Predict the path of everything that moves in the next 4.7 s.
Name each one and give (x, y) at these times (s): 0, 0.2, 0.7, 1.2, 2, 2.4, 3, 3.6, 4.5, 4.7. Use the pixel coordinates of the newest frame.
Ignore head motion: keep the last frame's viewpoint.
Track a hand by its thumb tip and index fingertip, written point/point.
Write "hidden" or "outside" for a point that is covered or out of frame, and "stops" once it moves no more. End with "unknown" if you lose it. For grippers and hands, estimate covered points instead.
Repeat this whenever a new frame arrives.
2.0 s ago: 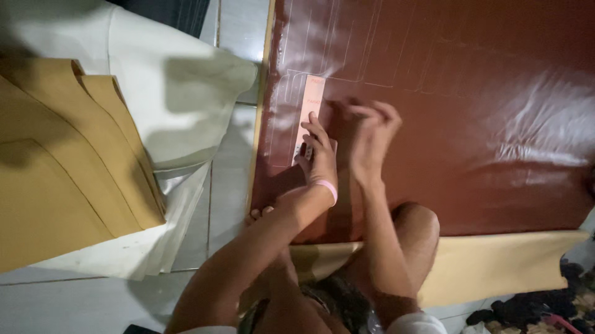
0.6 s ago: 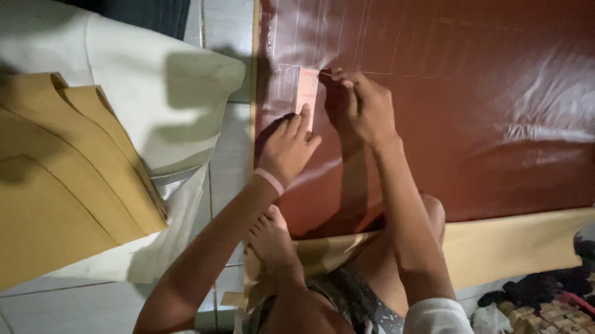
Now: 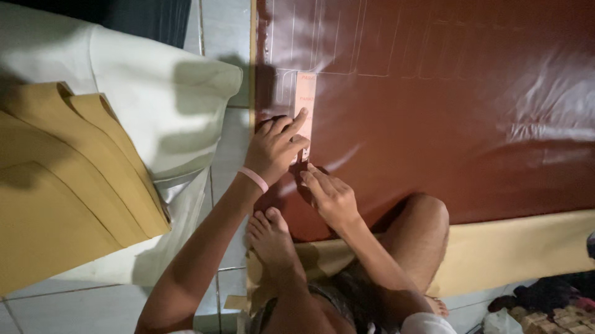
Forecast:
pink forked pattern template: (303, 117) (304, 116) (305, 118) (304, 116) (303, 117) (304, 116) (305, 115) (292, 112) (294, 122) (302, 109)
thin marking pen: (310, 168) (307, 169) (301, 173) (312, 147) (323, 153) (320, 150) (308, 154) (315, 150) hidden hidden
left hand: (297, 145)/(297, 147) (298, 146)/(298, 147) (294, 151)/(300, 148) (291, 149)/(306, 133) (291, 153)/(304, 139) (289, 153)/(304, 138) (289, 153)/(304, 140) (297, 135)/(301, 113) (294, 160)/(284, 128) (209, 189)/(199, 170)
right hand: (314, 187)/(306, 172) (313, 190)/(304, 175) (321, 186)/(309, 179) (324, 156)/(315, 150) (335, 159)/(326, 154) (334, 157)/(325, 151) (322, 159)/(313, 154) (337, 158)/(328, 154) (320, 177)/(334, 166) (320, 168)/(339, 152)

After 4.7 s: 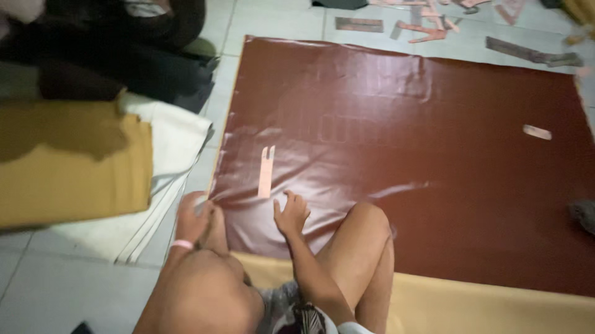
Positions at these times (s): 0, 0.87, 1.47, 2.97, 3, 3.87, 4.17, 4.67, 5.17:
pink forked pattern template: (266, 173) (266, 173) (277, 208) (277, 199) (277, 199) (279, 197) (277, 198) (289, 198) (292, 198)
left hand: (207, 207)/(204, 198) (201, 127)/(199, 124) (214, 134)/(210, 128) (274, 226)/(270, 192) (274, 225)/(270, 192) (268, 211)/(271, 192) (273, 224)/(270, 192) (305, 207)/(301, 195) (297, 216)/(303, 193)
right hand: (275, 204)/(285, 194) (310, 276)/(317, 266) (281, 226)/(284, 202) (280, 220)/(284, 192) (279, 220)/(284, 192) (280, 219)/(285, 192) (279, 220)/(284, 192) (297, 196)/(292, 194) (287, 216)/(283, 216)

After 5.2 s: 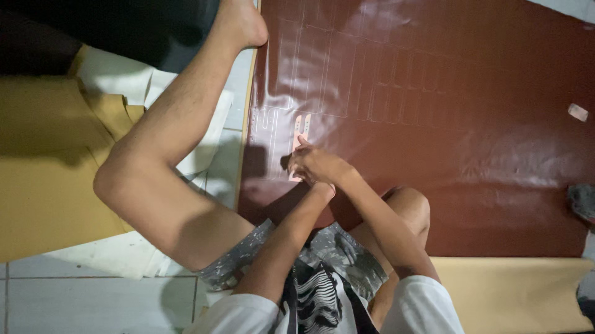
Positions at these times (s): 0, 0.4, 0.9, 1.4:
thin marking pen: hidden (308, 120) (308, 144) (320, 121)
left hand: (305, 170)/(315, 144) (313, 155)/(306, 142) (294, 175)/(299, 139) (297, 164)/(307, 134)
right hand: (298, 170)/(294, 169) (316, 122)/(308, 118) (316, 139)/(310, 136) (324, 121)/(318, 120)

